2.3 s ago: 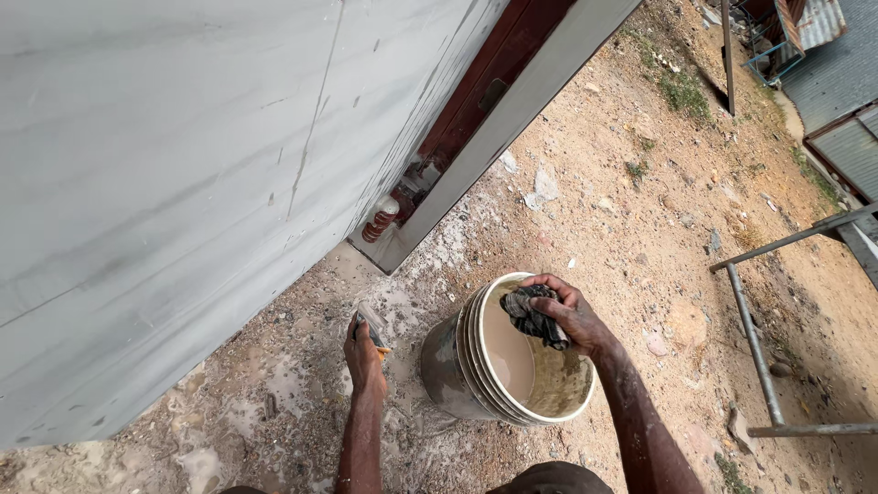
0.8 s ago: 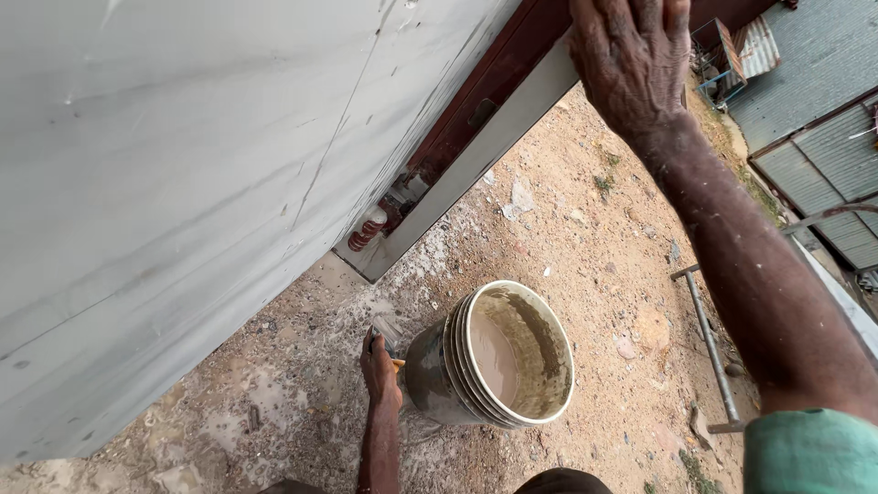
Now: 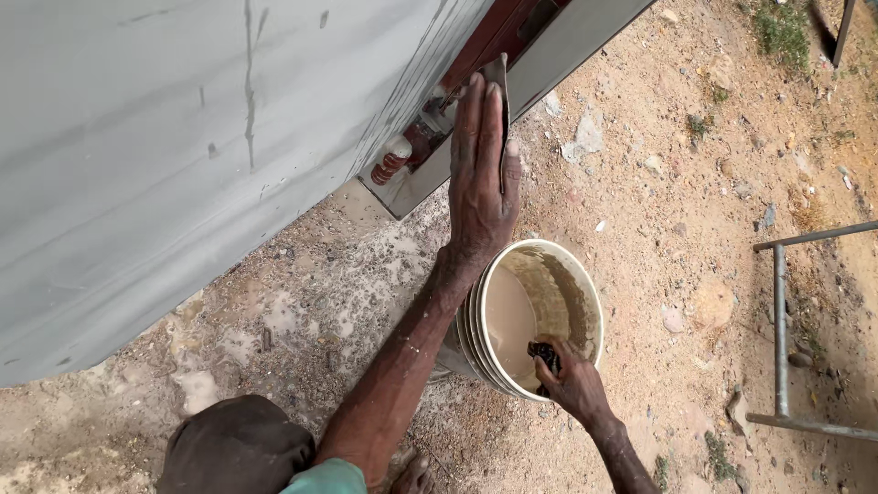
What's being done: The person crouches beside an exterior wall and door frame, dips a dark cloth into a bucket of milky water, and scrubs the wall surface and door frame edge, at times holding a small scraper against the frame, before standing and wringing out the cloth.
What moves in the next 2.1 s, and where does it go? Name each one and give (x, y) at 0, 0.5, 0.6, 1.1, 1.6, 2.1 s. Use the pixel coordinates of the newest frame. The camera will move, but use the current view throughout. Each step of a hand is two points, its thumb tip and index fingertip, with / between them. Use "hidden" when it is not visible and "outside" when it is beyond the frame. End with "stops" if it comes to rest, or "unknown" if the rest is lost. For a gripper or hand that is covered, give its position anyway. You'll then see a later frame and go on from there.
dark wet cloth: (545, 361) (532, 360) (531, 358) (532, 356) (533, 351) (531, 348)
dark gray sandpaper scraper pad: (494, 85) outside outside (644, 6) outside outside
left hand: (507, 144)/(495, 97) (677, 39)/outside (772, 2)/outside (652, 66)/outside (683, 11)/outside outside
right hand: (538, 360)/(541, 337) (526, 350)/(532, 337) (526, 351)/(533, 339) (526, 349)/(533, 335) (525, 343)/(533, 332) (524, 338)/(532, 328)

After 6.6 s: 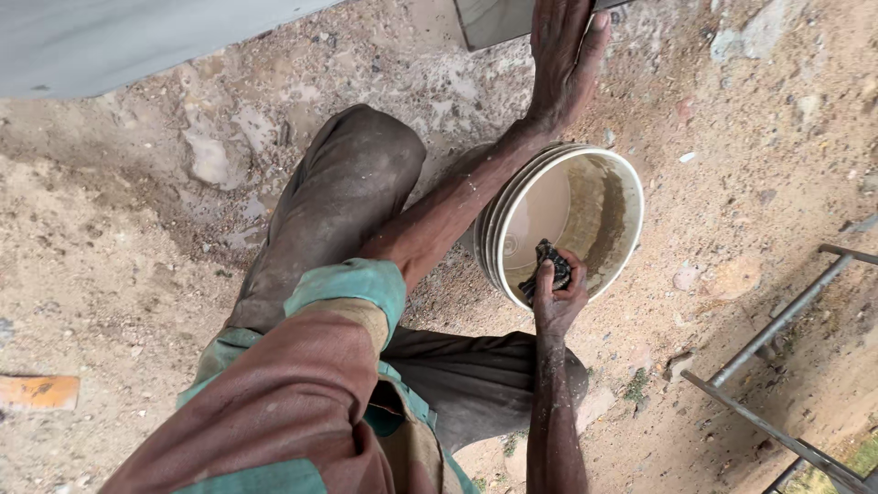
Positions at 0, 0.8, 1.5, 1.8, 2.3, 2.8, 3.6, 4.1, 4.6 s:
dark wet cloth: (549, 269) (534, 242) (535, 243) (535, 240) (537, 239) (538, 240) hidden hidden hidden
dark gray sandpaper scraper pad: hidden hidden hidden hidden hidden hidden outside (473, 84) (341, 174)
right hand: (548, 261)/(560, 254) (532, 236)/(543, 226) stops

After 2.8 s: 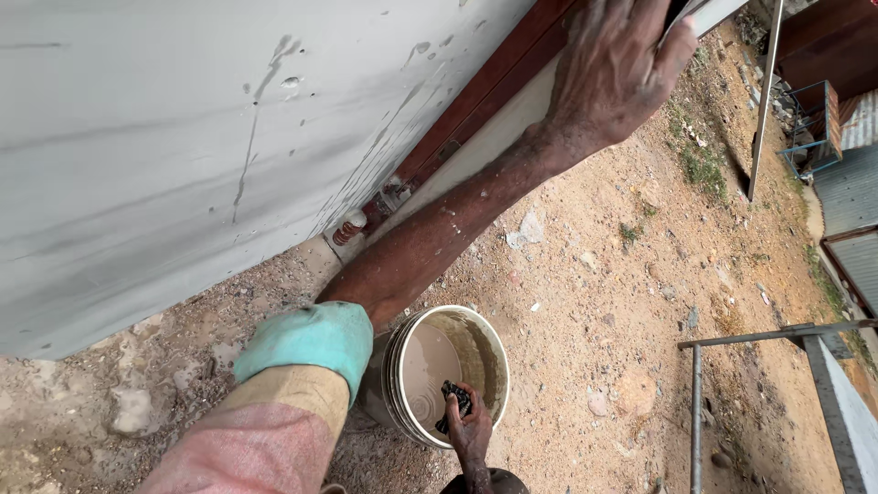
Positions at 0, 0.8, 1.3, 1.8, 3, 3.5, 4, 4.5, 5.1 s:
dark wet cloth: (454, 402) hidden hidden hidden (432, 393) (435, 373) (446, 381) (447, 395) (443, 401)
dark gray sandpaper scraper pad: (676, 14) (407, 219) (353, 287) (262, 388) (268, 371) (266, 376) (239, 380) (259, 387) (318, 290)
left hand: (681, 33)/outside (409, 246)/(402, 211) (352, 300)/(364, 267) (263, 398)/(273, 368) (262, 369)/(270, 351) (261, 369)/(266, 357) (242, 376)/(249, 363) (255, 383)/(259, 363) (311, 298)/(311, 273)
right hand: (451, 396)/(458, 387) (752, 46)/(791, 22) unknown

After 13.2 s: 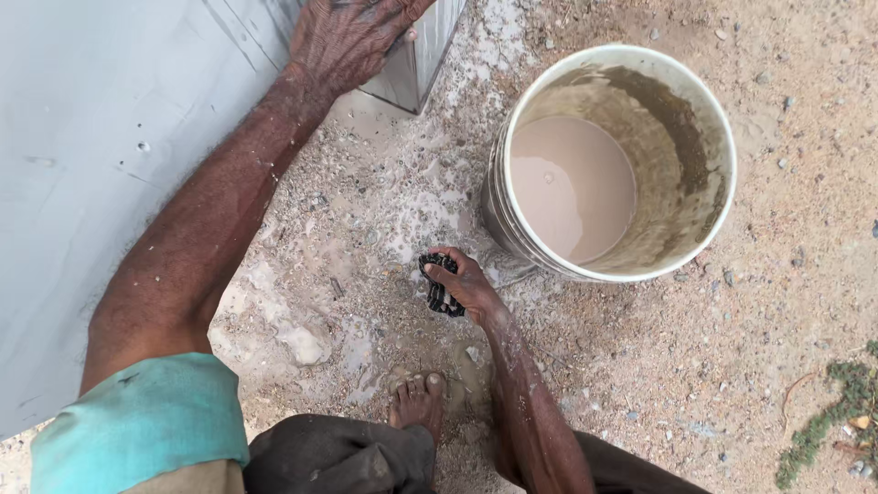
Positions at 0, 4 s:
dark wet cloth: (440, 283) outside
left hand: (379, 52)/outside (415, 323)/(407, 295)
right hand: (428, 269)/(430, 256) outside

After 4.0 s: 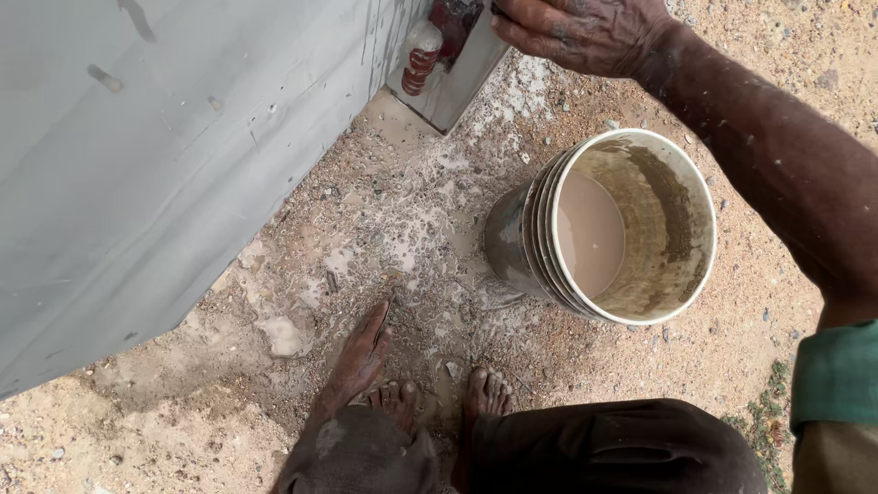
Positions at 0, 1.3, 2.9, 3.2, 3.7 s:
dark wet cloth: (498, 10) (596, 249) outside outside (619, 152)
dark gray sandpaper scraper pad: (386, 320) (390, 294) (369, 287) (354, 301) (363, 254)
left hand: (389, 331)/(384, 303) (383, 301)/(384, 276) (360, 284)/(364, 262) (345, 303)/(346, 281) (353, 234)/(355, 209)
right hand: (546, 17)/(490, 25) (575, 251)/(569, 232) outside (540, 11)/outside (610, 151)/(616, 123)

